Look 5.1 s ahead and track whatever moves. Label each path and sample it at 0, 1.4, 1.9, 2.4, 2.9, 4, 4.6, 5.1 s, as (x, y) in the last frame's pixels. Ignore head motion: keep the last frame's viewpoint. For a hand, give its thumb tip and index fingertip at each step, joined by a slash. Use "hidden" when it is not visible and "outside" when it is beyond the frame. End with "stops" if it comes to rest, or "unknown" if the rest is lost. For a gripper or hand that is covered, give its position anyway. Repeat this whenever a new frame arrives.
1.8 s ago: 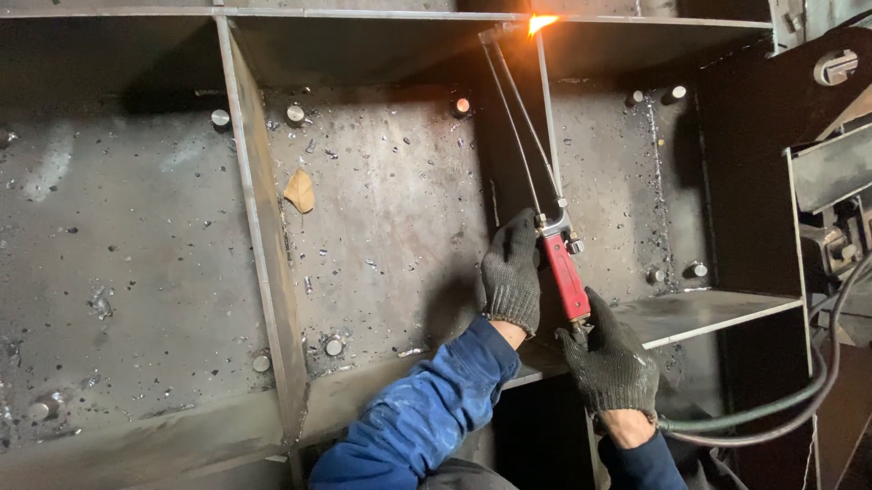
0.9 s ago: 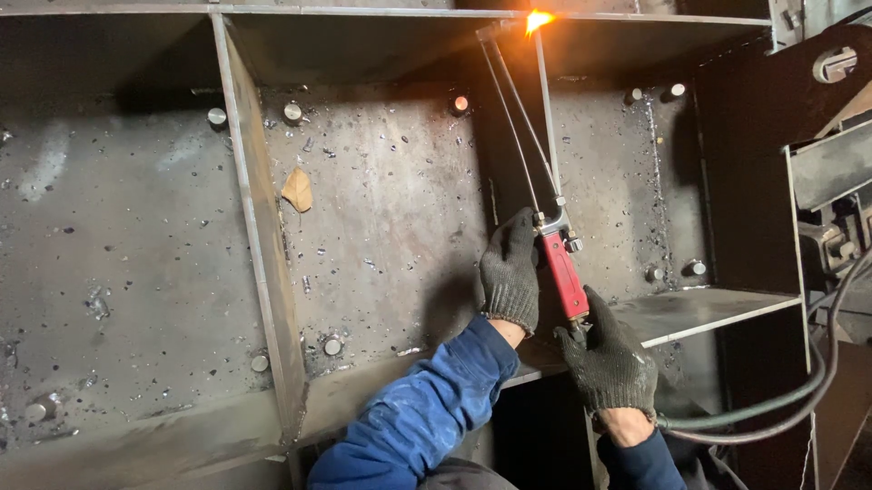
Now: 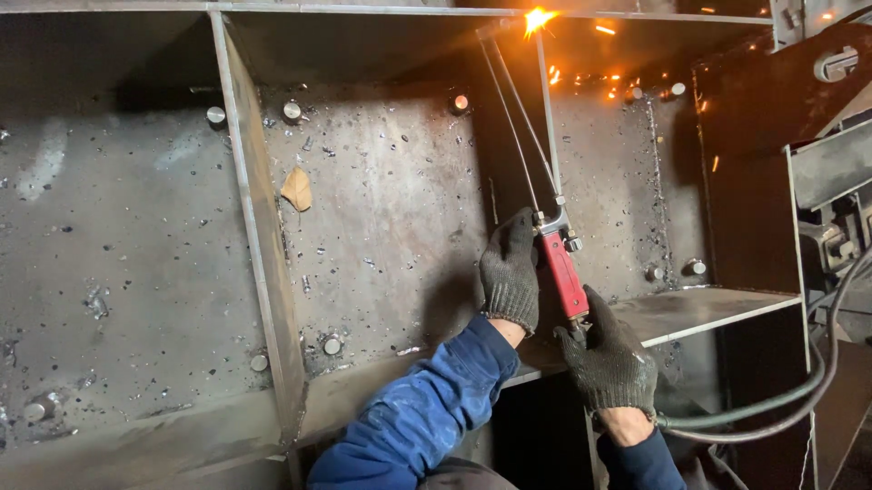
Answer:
right hand: (559, 332)/(583, 289) (560, 330)/(583, 288) (559, 331)/(585, 290) (559, 331)/(587, 289) (558, 332)/(585, 289) (572, 345)/(581, 291) (559, 331)/(581, 288) (557, 330)/(579, 287)

